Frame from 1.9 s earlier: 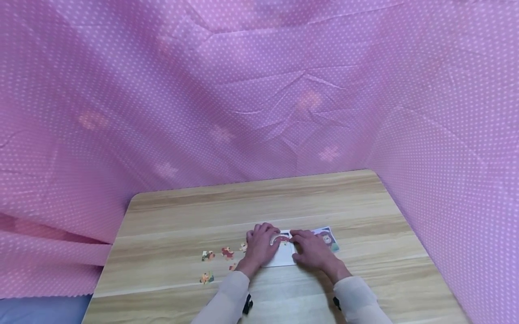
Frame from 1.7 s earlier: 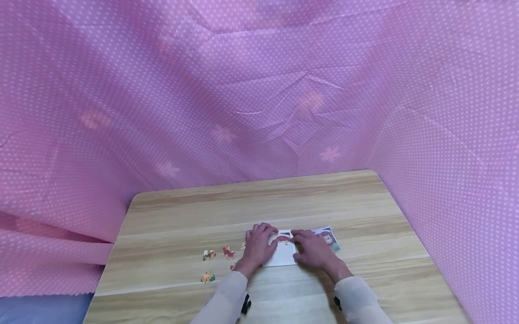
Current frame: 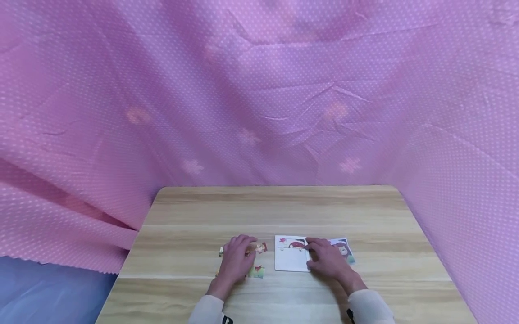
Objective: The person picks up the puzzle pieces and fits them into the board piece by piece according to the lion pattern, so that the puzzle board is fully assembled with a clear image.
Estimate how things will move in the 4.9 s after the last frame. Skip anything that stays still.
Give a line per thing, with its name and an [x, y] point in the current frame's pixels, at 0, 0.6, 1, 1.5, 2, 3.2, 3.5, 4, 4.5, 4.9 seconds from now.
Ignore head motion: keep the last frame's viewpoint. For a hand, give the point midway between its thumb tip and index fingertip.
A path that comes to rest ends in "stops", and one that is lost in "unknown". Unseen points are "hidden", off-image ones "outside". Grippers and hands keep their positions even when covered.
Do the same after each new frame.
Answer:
green and orange puzzle piece: [221, 251] [221, 251] [221, 251] [221, 251] [221, 251] [225, 247] [234, 254] [252, 258] [262, 253] [267, 248]
left hand: [252, 245] [238, 247] [231, 249] [226, 249] [220, 247] [219, 247] [227, 253] [248, 257] [256, 252] [261, 245]

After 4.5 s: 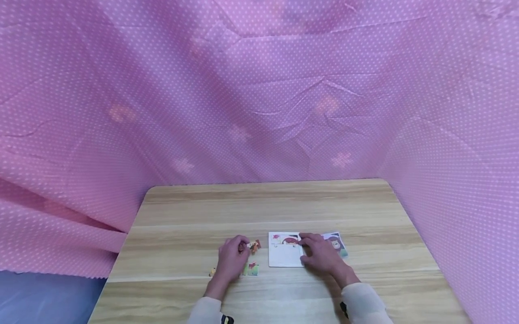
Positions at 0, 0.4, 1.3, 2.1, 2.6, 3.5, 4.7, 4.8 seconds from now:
green and orange puzzle piece: [253, 247] [257, 241] [268, 239] [269, 240] [269, 238] [270, 238] [272, 244] [272, 244]
left hand: [246, 245] [251, 239] [262, 236] [264, 237] [264, 236] [265, 237] [250, 241] [247, 241]
right hand: [295, 250] [290, 245] [288, 241] [289, 243] [288, 242] [289, 241] [292, 248] [292, 249]

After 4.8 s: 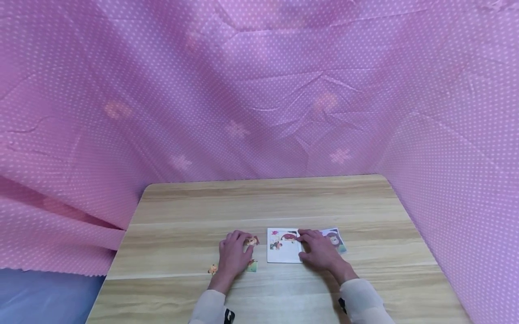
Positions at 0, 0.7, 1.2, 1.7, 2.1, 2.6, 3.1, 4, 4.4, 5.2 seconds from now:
red lion mane puzzle piece: [234, 238] [234, 238] [233, 245] [235, 243] [235, 239] [238, 238] [248, 235] [268, 238] [275, 240] [286, 246]
left hand: [249, 240] [239, 242] [232, 243] [234, 242] [234, 241] [236, 235] [248, 233] [267, 237] [273, 237] [284, 245]

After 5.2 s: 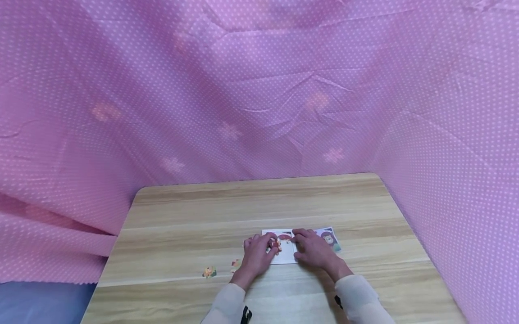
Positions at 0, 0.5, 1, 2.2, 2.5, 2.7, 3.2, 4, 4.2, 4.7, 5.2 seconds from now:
left hand: [274, 243] [275, 241] [273, 241] [275, 238] [275, 237] [275, 237] [267, 237] [251, 235] [248, 233] [242, 235] [240, 240]

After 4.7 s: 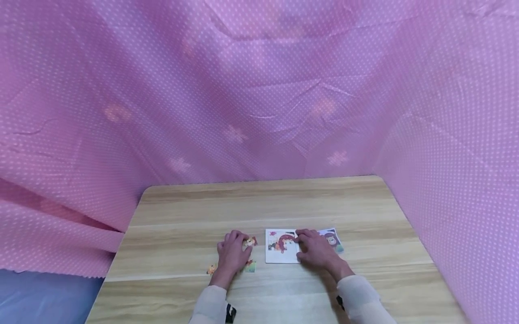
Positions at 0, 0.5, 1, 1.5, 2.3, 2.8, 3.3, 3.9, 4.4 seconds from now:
lion face puzzle piece: [251, 242] [248, 246] [249, 252] [249, 252] [264, 245] [273, 249] [282, 250] [294, 256] [297, 257]
left hand: [247, 241] [245, 246] [245, 251] [246, 251] [260, 245] [270, 248] [277, 248] [288, 256] [293, 253]
right hand: [291, 248] [290, 252] [292, 256] [293, 256] [292, 253] [293, 253] [293, 252] [299, 258] [300, 258]

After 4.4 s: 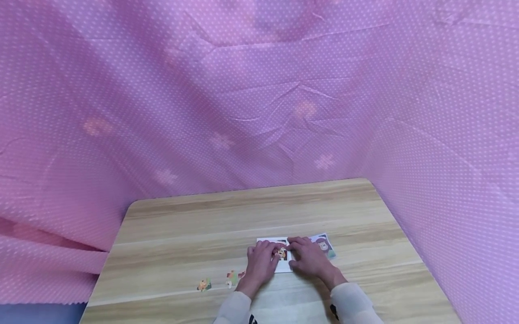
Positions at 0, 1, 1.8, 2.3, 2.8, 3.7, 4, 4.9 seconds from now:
lion face puzzle piece: [281, 254] [277, 244] [277, 241] [280, 247] stops
left hand: [277, 250] [270, 240] [270, 237] [274, 244] [276, 252] [256, 256] [250, 258] [230, 263]
right hand: [284, 255] [277, 245] [276, 243] [280, 249] [287, 255] [284, 253] [283, 251] [279, 248]

